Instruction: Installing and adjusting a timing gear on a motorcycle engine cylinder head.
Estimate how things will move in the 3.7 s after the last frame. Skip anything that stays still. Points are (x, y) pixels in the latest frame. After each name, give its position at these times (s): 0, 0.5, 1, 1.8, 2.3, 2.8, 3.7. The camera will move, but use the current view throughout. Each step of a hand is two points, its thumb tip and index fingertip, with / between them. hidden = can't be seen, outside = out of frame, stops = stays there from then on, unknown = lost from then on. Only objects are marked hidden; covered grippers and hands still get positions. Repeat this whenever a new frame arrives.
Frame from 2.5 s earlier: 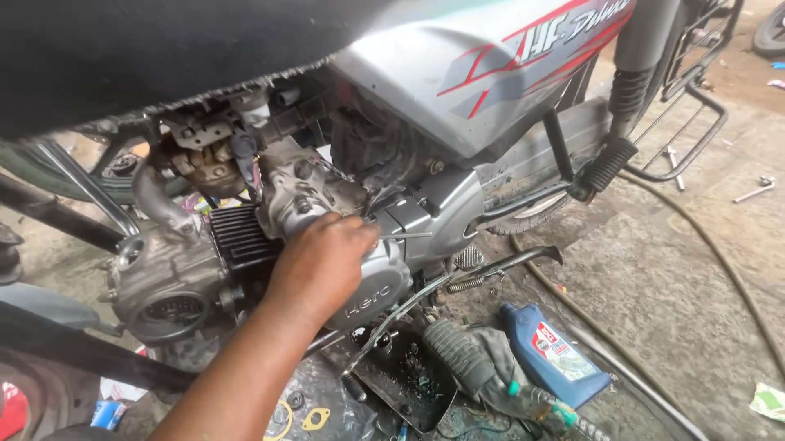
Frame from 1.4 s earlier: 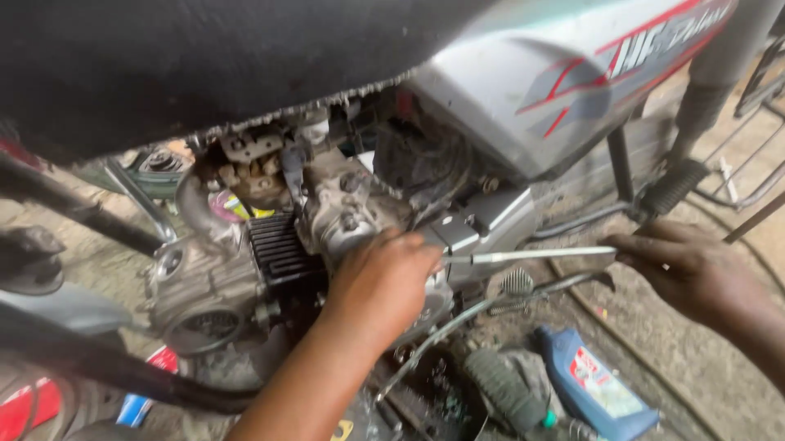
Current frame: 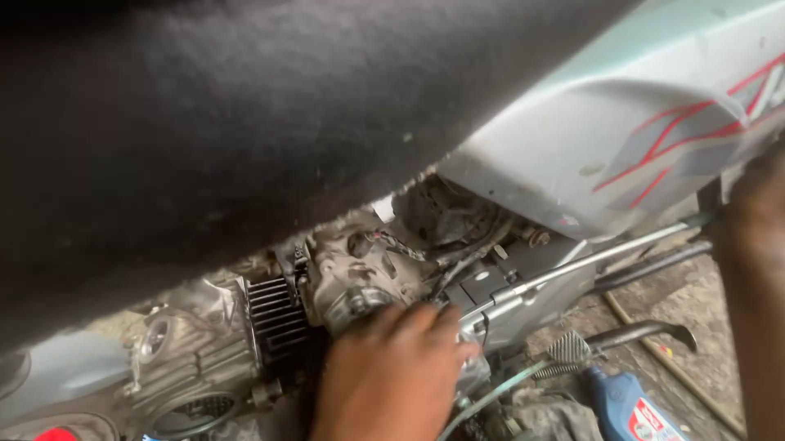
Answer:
left hand: (463, 341)/(444, 317) (452, 313)/(452, 318) (456, 335)/(447, 327) (444, 328)/(445, 316) (450, 329)/(452, 309) (451, 332)/(451, 315) (442, 331)/(444, 317)

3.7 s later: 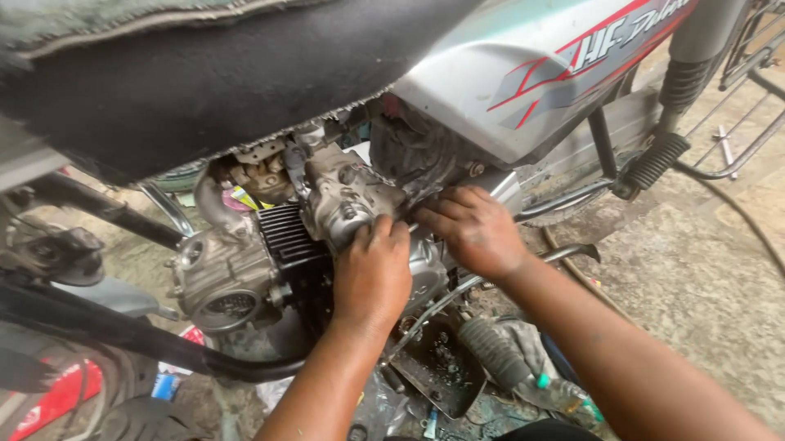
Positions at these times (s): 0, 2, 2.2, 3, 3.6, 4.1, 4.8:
T-handle socket wrench: hidden hidden hidden (509, 355) (462, 336) (451, 351) (452, 322)
left hand: (395, 245)/(397, 236) (425, 261)/(418, 247) (414, 267)/(408, 252) (400, 263)/(395, 252) (399, 255)/(399, 242) (393, 260)/(395, 249) (374, 268)/(378, 262)

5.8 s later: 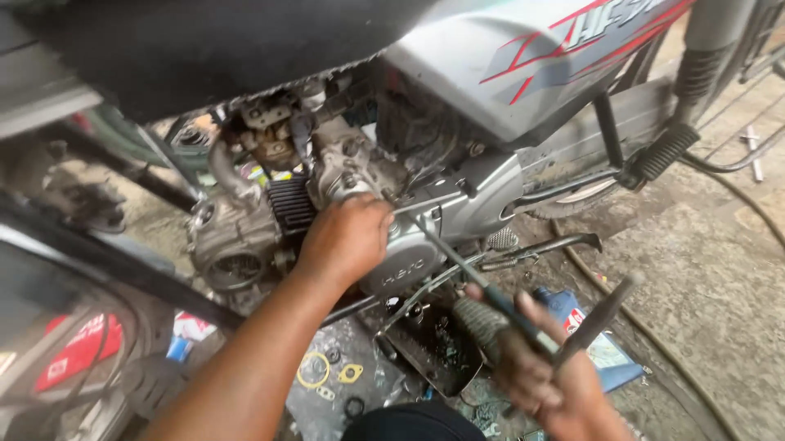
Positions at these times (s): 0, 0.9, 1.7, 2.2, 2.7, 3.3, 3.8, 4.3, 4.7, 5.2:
L-shaped hex key: (426, 205) (426, 202) (403, 176) (374, 189) (383, 213) (386, 184) (390, 183) (395, 183) (390, 174) (392, 177)
T-handle socket wrench: (493, 295) (430, 266) (447, 298) (530, 320) hidden hidden hidden hidden hidden hidden
left hand: (389, 215)/(388, 215) (393, 214)/(392, 211) (399, 213)/(391, 206) (377, 205)/(376, 200) (362, 207)/(367, 199) (392, 156)/(389, 138) (402, 151)/(400, 149) (398, 142)/(392, 141) (395, 161)/(379, 148) (405, 160)/(383, 149)
right hand: (524, 296)/(472, 291) (439, 288)/(416, 279) (458, 335)/(441, 311) (546, 405)/(538, 371) (533, 286)/(539, 265) (389, 191)/(392, 178) (388, 192)/(391, 184) (389, 196)/(389, 190) (387, 197)/(391, 187) (387, 185)/(390, 179)

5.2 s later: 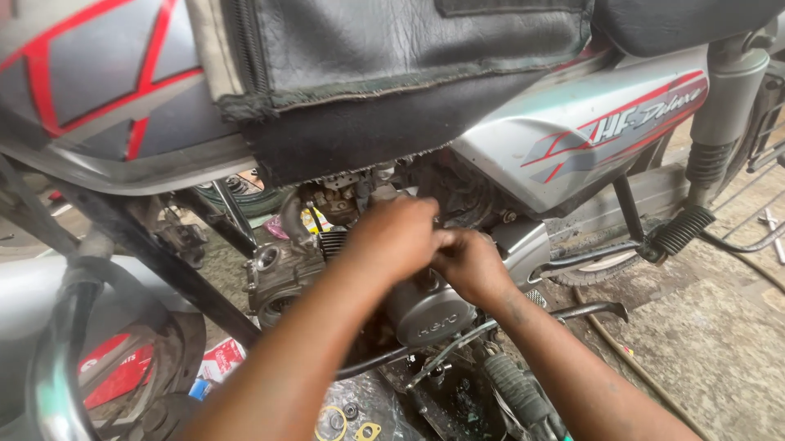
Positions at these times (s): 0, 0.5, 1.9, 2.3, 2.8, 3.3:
L-shaped hex key: (432, 254) (425, 254) (416, 258) (413, 260) (415, 269) (412, 285)
small round timing hole plug: (426, 281) (426, 281) (409, 290) (405, 292) (410, 300) (409, 308)
left hand: (447, 242)/(427, 231) (429, 223)/(416, 223) (430, 282)/(411, 276) (430, 283)/(411, 269) (430, 291)/(411, 284) (432, 294)/(410, 287)
right hand: (425, 259)/(427, 253) (421, 261)/(421, 256) (409, 238)/(411, 224) (417, 247)/(418, 223) (415, 228)/(402, 236) (408, 259)/(399, 244)

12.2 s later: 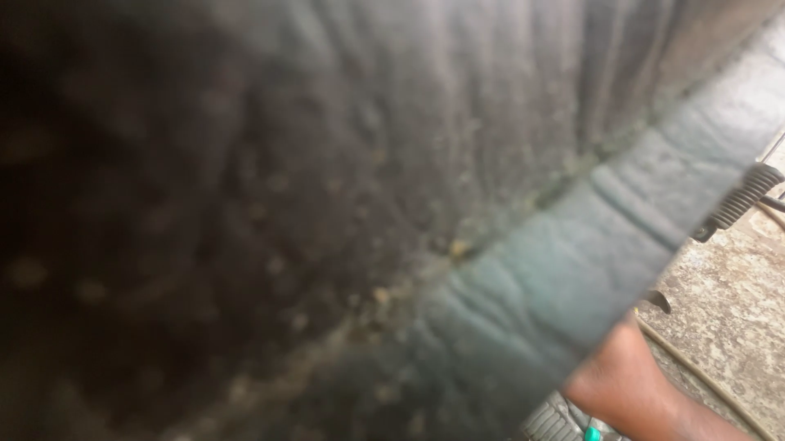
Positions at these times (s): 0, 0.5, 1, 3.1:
right hand: (534, 345)/(530, 291) (568, 340)/(619, 244) (508, 394)/(511, 370) outside/(501, 436)

